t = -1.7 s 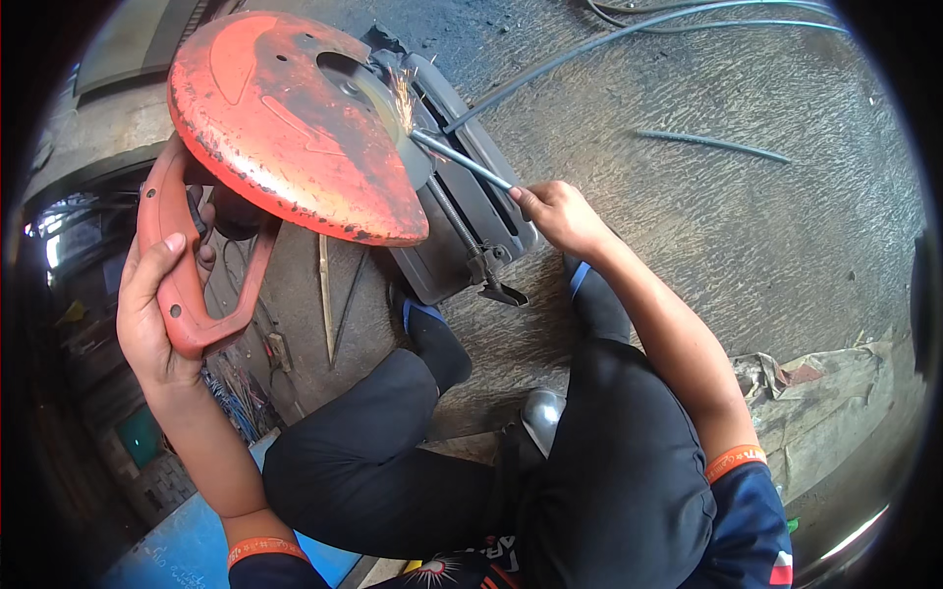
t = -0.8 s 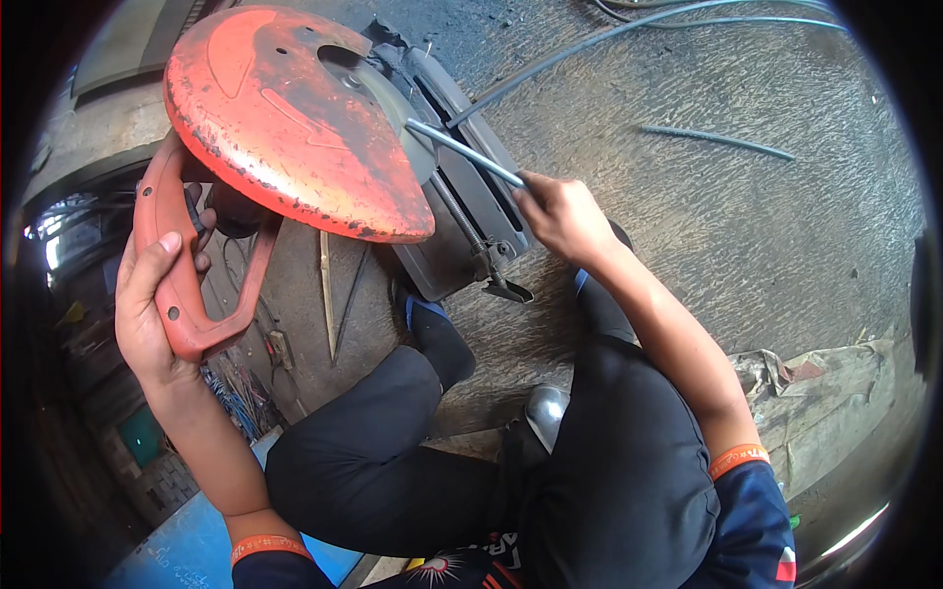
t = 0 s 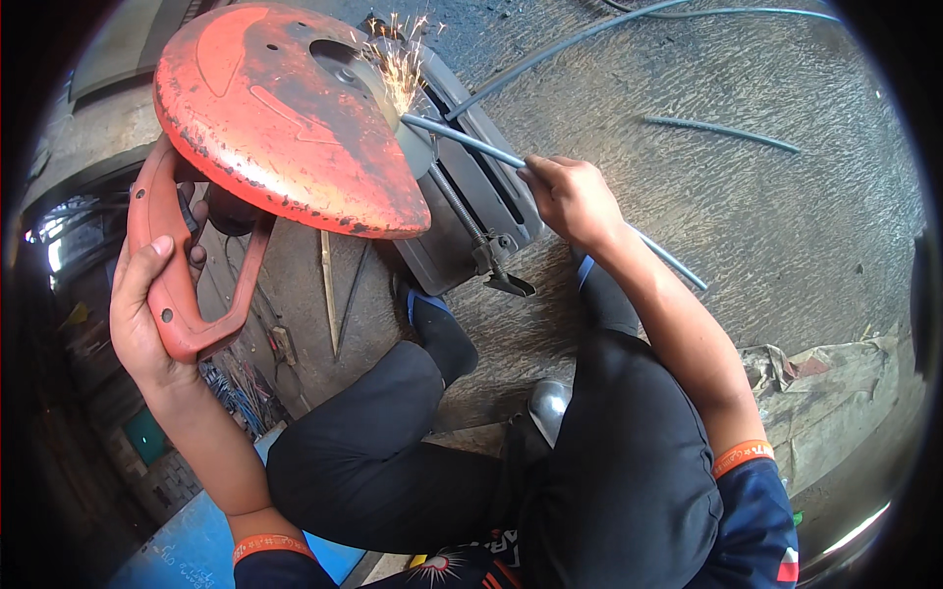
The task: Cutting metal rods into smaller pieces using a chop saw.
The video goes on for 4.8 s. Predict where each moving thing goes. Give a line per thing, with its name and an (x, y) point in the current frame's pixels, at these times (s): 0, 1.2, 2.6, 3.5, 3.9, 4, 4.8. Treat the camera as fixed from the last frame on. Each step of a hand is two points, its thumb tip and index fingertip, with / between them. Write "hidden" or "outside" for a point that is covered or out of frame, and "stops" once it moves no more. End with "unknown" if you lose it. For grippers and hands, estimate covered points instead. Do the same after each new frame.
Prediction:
left hand: (160, 239)/(171, 170) (147, 214)/(166, 178) (148, 214)/(167, 188) (145, 216)/(169, 172) (156, 224)/(167, 196) (158, 224)/(170, 196) (148, 218)/(167, 194)
right hand: (527, 176)/(532, 172) (524, 173)/(537, 198) (533, 179)/(543, 194) (527, 189)/(541, 181) (533, 171)/(539, 184) (530, 172)/(536, 182) (523, 179)/(527, 178)

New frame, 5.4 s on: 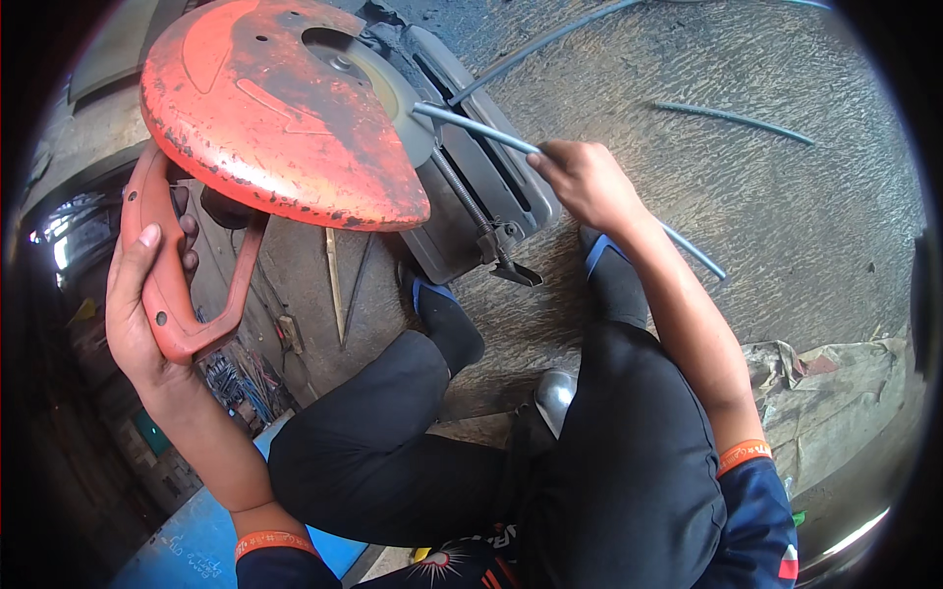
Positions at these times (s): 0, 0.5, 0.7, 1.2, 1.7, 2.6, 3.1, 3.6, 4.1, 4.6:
short curved metal rod: (575, 168) (567, 174) (566, 174) (565, 172) (576, 168) (551, 188) (551, 189) (551, 190) (559, 178) (550, 186)
right hand: (535, 161)/(544, 162) (523, 159)/(540, 168) (525, 167)/(531, 166) (527, 166)/(528, 151) (542, 156)/(539, 145) (525, 175)/(528, 184) (524, 175)/(530, 184) (524, 176)/(531, 184) (528, 166)/(538, 173) (521, 165)/(523, 180)

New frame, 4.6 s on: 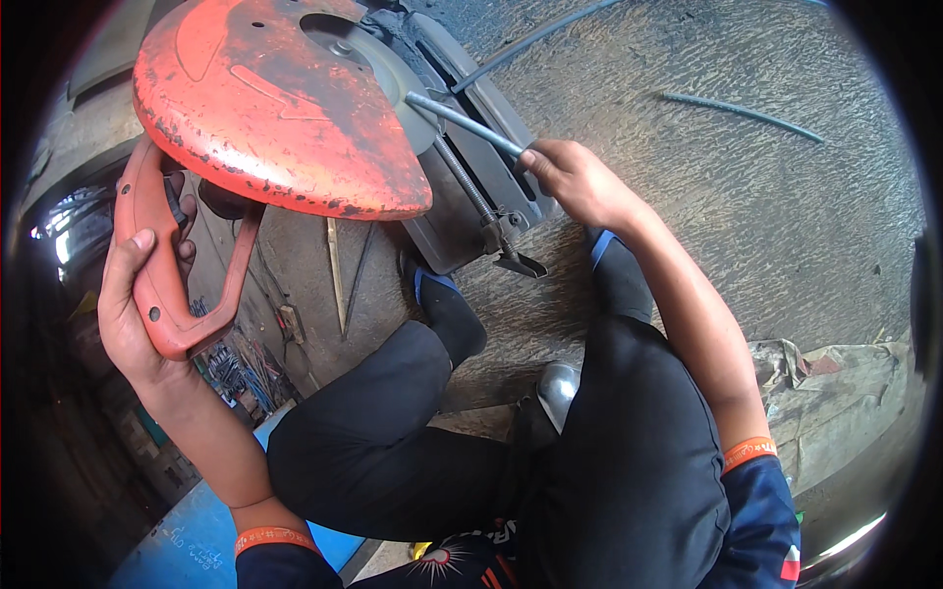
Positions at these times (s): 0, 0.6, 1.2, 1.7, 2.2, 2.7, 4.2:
short curved metal rod: (556, 175) (541, 175) (544, 173) (545, 170) (548, 169) (561, 168) (589, 91)
right hand: (526, 153)/(528, 169) (512, 162)/(520, 172) (511, 162)/(526, 170) (520, 163)/(521, 154) (535, 169)/(523, 136) (526, 153)/(535, 173) (552, 89)/(553, 89)

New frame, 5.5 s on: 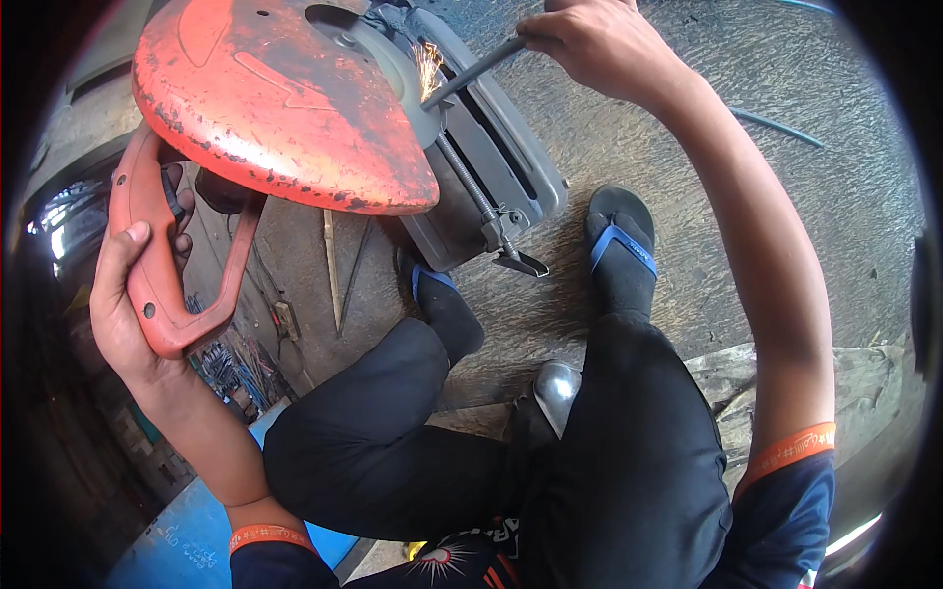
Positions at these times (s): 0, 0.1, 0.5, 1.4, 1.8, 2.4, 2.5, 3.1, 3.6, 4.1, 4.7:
short curved metal rod: (578, 21) (593, 36) (600, 148) (558, 160) (559, 157) (582, 154) (587, 148) (797, 61) (693, 86) (691, 96) (682, 106)
left hand: (139, 219)/(156, 186) (139, 216)/(154, 184) (136, 211)/(149, 178) (134, 216)/(152, 176) (127, 205)/(149, 158) (133, 213)/(150, 185) (133, 214)/(149, 183) (134, 222)/(156, 168) stops
right hand: (544, 45)/(539, 39) (553, 56)/(550, 50) (575, 126)/(584, 161) (531, 144)/(547, 162) (528, 154)/(545, 160) (545, 145)/(549, 139) (550, 135)/(554, 137) (809, 31)/(795, 9) (702, 103)/(707, 101) (707, 132)/(708, 127) (661, 83)/(664, 95)

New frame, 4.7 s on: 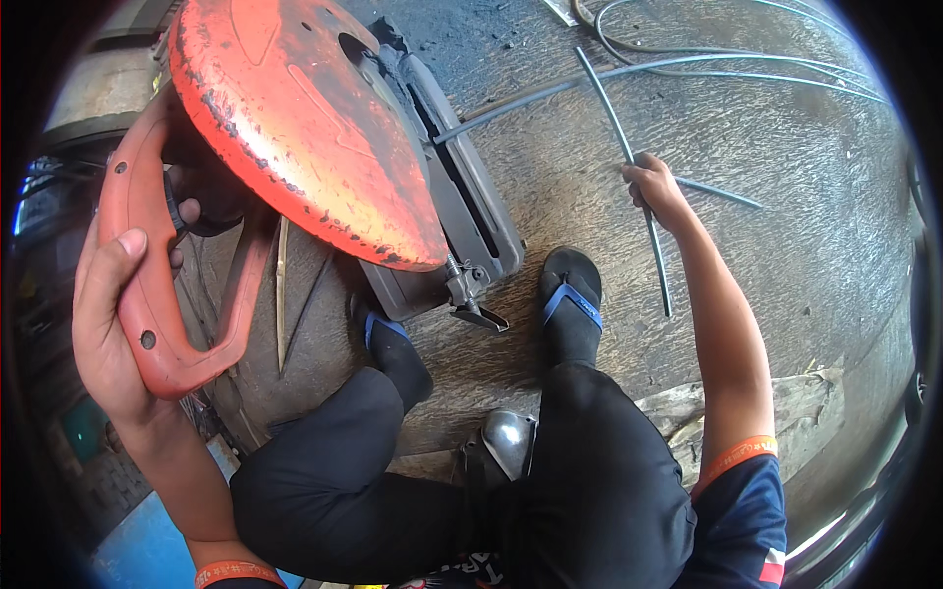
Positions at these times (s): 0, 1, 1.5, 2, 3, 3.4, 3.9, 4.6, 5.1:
short curved metal rod: (638, 177) (543, 248) (538, 247) (541, 243) (547, 241) (537, 241) (540, 241) (543, 235) (533, 242)
left hand: (125, 228)/(153, 162) (123, 223)/(142, 167) (127, 226)/(150, 147) (128, 225)/(146, 153) (137, 230)/(142, 166) (134, 246)/(135, 180) (133, 240)/(139, 182) (130, 240)/(136, 186) (130, 234)/(137, 167)
right hand: (623, 156)/(622, 166) (530, 232)/(529, 263) (518, 235)/(520, 245) (519, 234)/(531, 242) (532, 218)/(536, 252) (519, 226)/(518, 253) (517, 236)/(524, 241) (526, 234)/(526, 219) (517, 233)/(514, 249)

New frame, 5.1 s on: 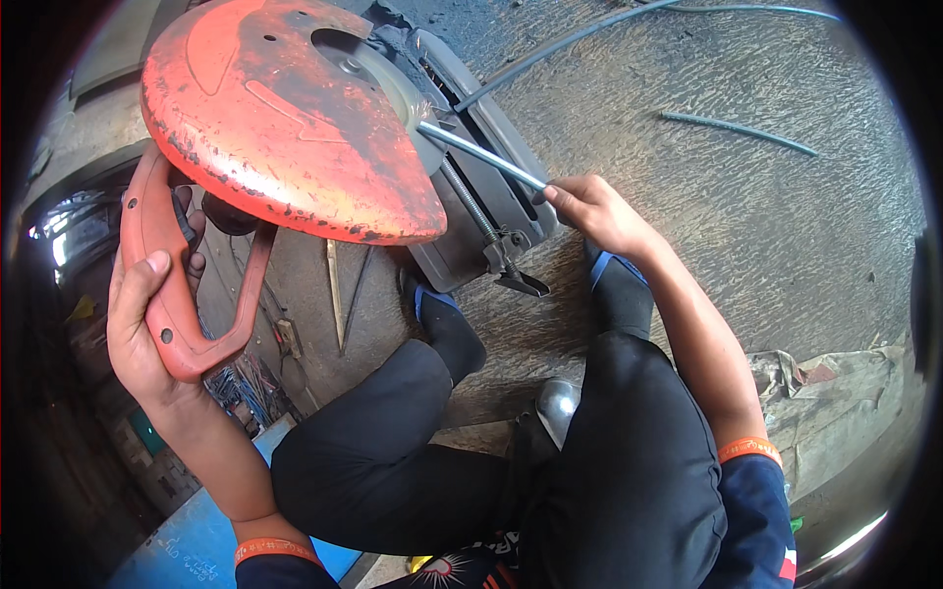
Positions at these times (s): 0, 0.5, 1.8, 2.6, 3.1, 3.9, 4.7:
short curved metal rod: (567, 202) (571, 198) (571, 22) (599, 172) (575, 201) stops
left hand: (149, 252)/(154, 194) (150, 252)/(155, 190) (150, 256)/(157, 213) (150, 251)/(159, 191) (152, 248)/(158, 204) stops
right hand: (547, 193)/(549, 210) (548, 198)/(542, 177) (551, 48)/(544, 45) (584, 151)/(579, 185) (554, 180)/(561, 216) (546, 200)/(553, 199) (566, 199)/(543, 167)

